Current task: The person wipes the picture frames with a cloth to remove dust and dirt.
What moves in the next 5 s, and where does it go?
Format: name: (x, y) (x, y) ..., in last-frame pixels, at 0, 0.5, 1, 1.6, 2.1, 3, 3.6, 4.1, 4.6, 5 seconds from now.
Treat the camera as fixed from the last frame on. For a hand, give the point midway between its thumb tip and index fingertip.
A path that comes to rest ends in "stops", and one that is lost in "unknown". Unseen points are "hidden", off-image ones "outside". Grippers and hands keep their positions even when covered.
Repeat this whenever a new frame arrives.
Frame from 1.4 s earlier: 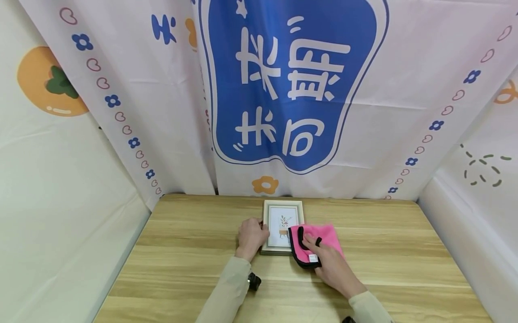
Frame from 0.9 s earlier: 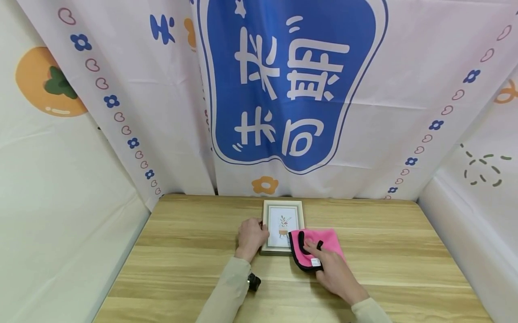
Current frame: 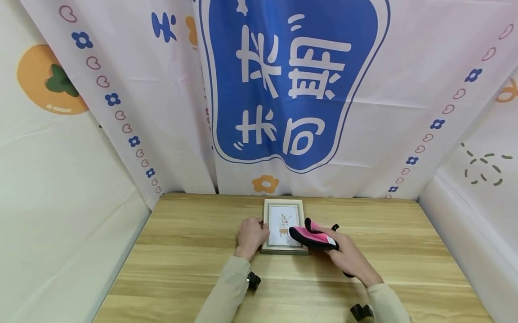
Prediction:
pink cloth with black trim: (316, 236) (312, 213) (298, 202) (298, 211) (293, 209) (279, 206) (275, 210) (294, 202) (309, 202) (303, 214)
right hand: (311, 236) (306, 211) (294, 205) (282, 216) (277, 218) (267, 216) (270, 208) (290, 196) (303, 205) (294, 220)

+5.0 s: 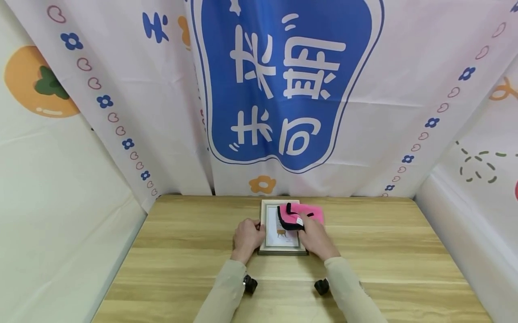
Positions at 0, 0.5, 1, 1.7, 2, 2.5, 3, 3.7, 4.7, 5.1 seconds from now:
pink cloth with black trim: (300, 214) (299, 216) (298, 217) (291, 215) (288, 214) (282, 215) (276, 215) (271, 214) (310, 206) (308, 213)
right hand: (292, 220) (288, 224) (284, 226) (277, 226) (274, 227) (267, 226) (262, 222) (265, 211) (305, 205) (302, 213)

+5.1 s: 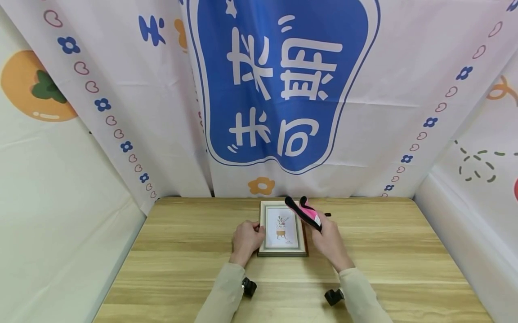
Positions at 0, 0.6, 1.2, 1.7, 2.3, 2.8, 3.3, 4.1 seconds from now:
pink cloth with black trim: (308, 214) (298, 227) (294, 227) (290, 228) (284, 227) (280, 229) (278, 238) (307, 206)
right hand: (301, 214) (285, 234) (279, 236) (276, 237) (269, 239) (266, 232) (273, 238) (306, 198)

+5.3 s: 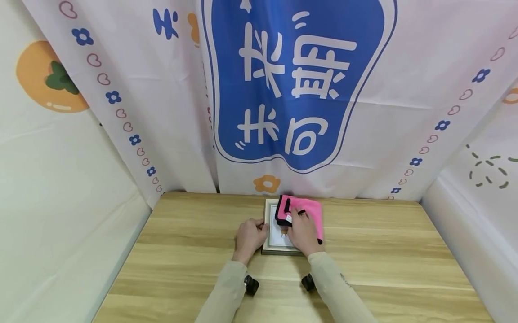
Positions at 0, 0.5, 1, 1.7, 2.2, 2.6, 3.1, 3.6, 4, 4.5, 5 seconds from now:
pink cloth with black trim: (300, 212) (296, 212) (290, 211) (281, 212) (285, 205) (311, 196) (309, 210) (302, 221) (296, 222) (288, 221) (283, 220)
right hand: (284, 216) (279, 217) (274, 218) (266, 216) (281, 202) (308, 194) (304, 212) (288, 229) (280, 228) (271, 227) (267, 222)

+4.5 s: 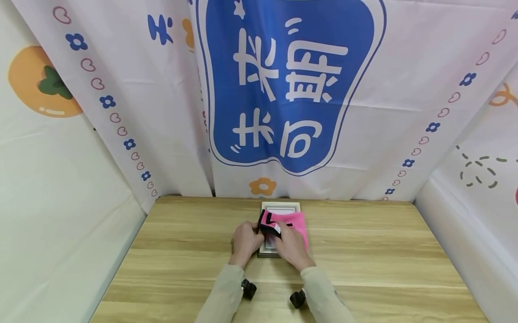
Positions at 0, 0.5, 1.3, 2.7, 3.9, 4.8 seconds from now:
pink cloth with black trim: (284, 223) (279, 223) (285, 214) (299, 231) (288, 232) (281, 233)
right hand: (267, 230) (263, 224) (283, 212) (285, 239) (272, 240) (267, 237)

